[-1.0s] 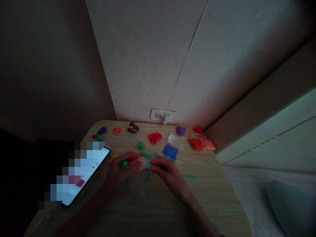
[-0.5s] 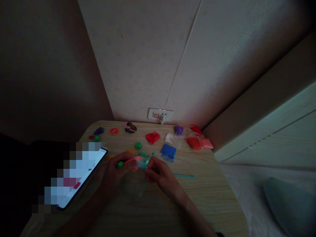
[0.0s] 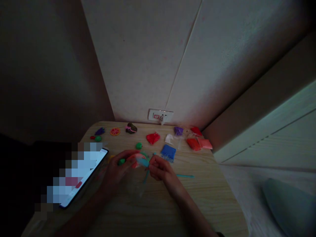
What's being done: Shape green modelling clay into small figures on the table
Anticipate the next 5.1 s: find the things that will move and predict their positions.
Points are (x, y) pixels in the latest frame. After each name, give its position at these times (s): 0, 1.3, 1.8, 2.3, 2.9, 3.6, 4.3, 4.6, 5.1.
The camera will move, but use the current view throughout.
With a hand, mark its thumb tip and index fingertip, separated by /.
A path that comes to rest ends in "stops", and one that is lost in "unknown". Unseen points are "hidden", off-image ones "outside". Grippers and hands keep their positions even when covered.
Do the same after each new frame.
bag of pink clay: (137, 160) hidden hidden (138, 154) (140, 151) stops
teal plastic clay knife: (146, 163) (155, 160) (161, 156) (161, 156) (160, 154) (153, 158) (163, 151) (165, 151) (167, 153)
lump of green clay: (121, 162) hidden hidden (130, 161) (128, 160) hidden hidden (119, 161) (123, 164)
right hand: (147, 167)/(153, 170) (158, 160)/(159, 166) (163, 156)/(164, 163) (163, 157)/(164, 165) (162, 156)/(163, 162) (155, 159)/(156, 167) (163, 153)/(162, 154) (166, 157)/(162, 150) (172, 161)/(166, 155)

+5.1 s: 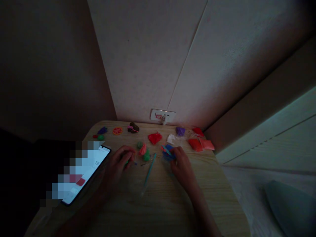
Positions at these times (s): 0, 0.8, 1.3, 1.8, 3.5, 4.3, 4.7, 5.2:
bag of pink clay: (143, 149) (143, 148) (149, 141) hidden (147, 140) stops
teal plastic clay knife: (169, 153) (173, 160) stops
bag of green clay: (147, 156) (148, 153) (155, 152) (155, 151) (154, 152) (147, 168) (141, 169) (148, 153)
left hand: (133, 152)/(133, 154) (130, 152)/(132, 156) (125, 149)/(128, 149) (121, 150)/(123, 152) (131, 150)/(130, 160) (142, 161)/(141, 159) (141, 159)/(143, 158) (133, 155)/(131, 152)
right hand: (174, 161)/(167, 155) (152, 167)/(138, 149) (158, 158)/(151, 144) (134, 141)/(131, 133) (157, 149)/(154, 152) (152, 155)/(151, 157) (148, 165)/(150, 166) (153, 158)/(158, 160)

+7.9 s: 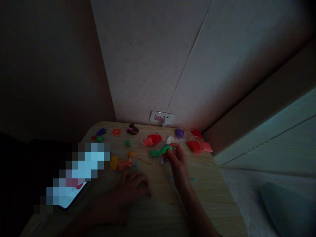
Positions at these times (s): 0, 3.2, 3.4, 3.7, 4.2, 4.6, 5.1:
lump of green clay: (166, 149) (141, 176) (141, 173) (143, 167) (137, 168) (136, 167) (137, 172)
clear plastic bag: hidden (139, 172) (141, 171) (144, 167) (141, 166) (138, 166) (140, 170)
right hand: (168, 149)/(169, 149) (138, 182)/(134, 174) (142, 176)/(139, 168) (146, 174)/(145, 165) (143, 178)/(138, 166) (151, 168)/(147, 159) (145, 169)/(147, 180)

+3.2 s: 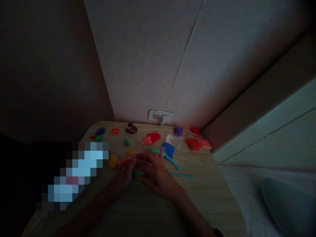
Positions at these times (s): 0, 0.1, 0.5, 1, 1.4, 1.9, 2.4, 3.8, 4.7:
lump of green clay: (139, 173) (140, 171) (141, 164) (136, 166) (134, 165) (136, 170) (136, 170) (141, 170) (143, 174)
clear plastic bag: (138, 170) (139, 168) (142, 164) (139, 164) (137, 164) (138, 168) (138, 168) (142, 167) (144, 171)
right hand: (136, 180)/(133, 171) (141, 173)/(137, 165) (144, 171)/(143, 162) (141, 175)/(136, 164) (149, 165)/(145, 157) (143, 166)/(146, 177) (145, 166)/(146, 171) (147, 162)/(147, 166) (145, 164)/(147, 167)

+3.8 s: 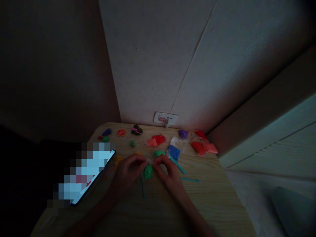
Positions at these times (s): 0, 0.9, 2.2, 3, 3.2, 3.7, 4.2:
lump of green clay: (148, 172) (149, 175) (154, 168) (151, 173) (153, 172) (157, 174) (190, 144)
clear plastic bag: (148, 169) (150, 173) (155, 169) (156, 177) (158, 176) (163, 178) (191, 146)
left hand: (146, 163)/(146, 163) (148, 165)/(147, 168) (151, 171)/(150, 168) (147, 168)/(150, 169) (148, 168)/(151, 167) (149, 171)/(152, 166) (151, 169)/(153, 166)
right hand: (153, 164)/(154, 168) (152, 166)/(154, 170) (159, 160)/(160, 167) (157, 164)/(162, 176) (159, 162)/(164, 174) (169, 165)/(168, 175) (191, 145)/(194, 148)

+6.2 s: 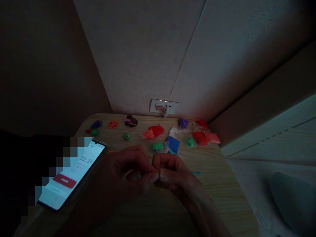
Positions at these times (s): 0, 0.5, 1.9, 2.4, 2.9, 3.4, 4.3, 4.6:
bag of green clay: (158, 147) (158, 147) (158, 147) (158, 147) (158, 147) (155, 154) (147, 160) (150, 156)
left hand: (156, 173)/(148, 181) (156, 173)/(146, 181) (151, 164)/(154, 169) (140, 161)/(137, 165) (143, 151)/(139, 153) (147, 158)/(147, 156) (154, 171)/(153, 154) (152, 167)/(156, 149)
right hand: (158, 171)/(158, 177) (157, 171)/(158, 177) (175, 151)/(177, 161) (179, 147)/(181, 157) (166, 149)/(167, 139) (163, 150)/(164, 152) (157, 161)/(158, 162) (155, 161)/(158, 163)

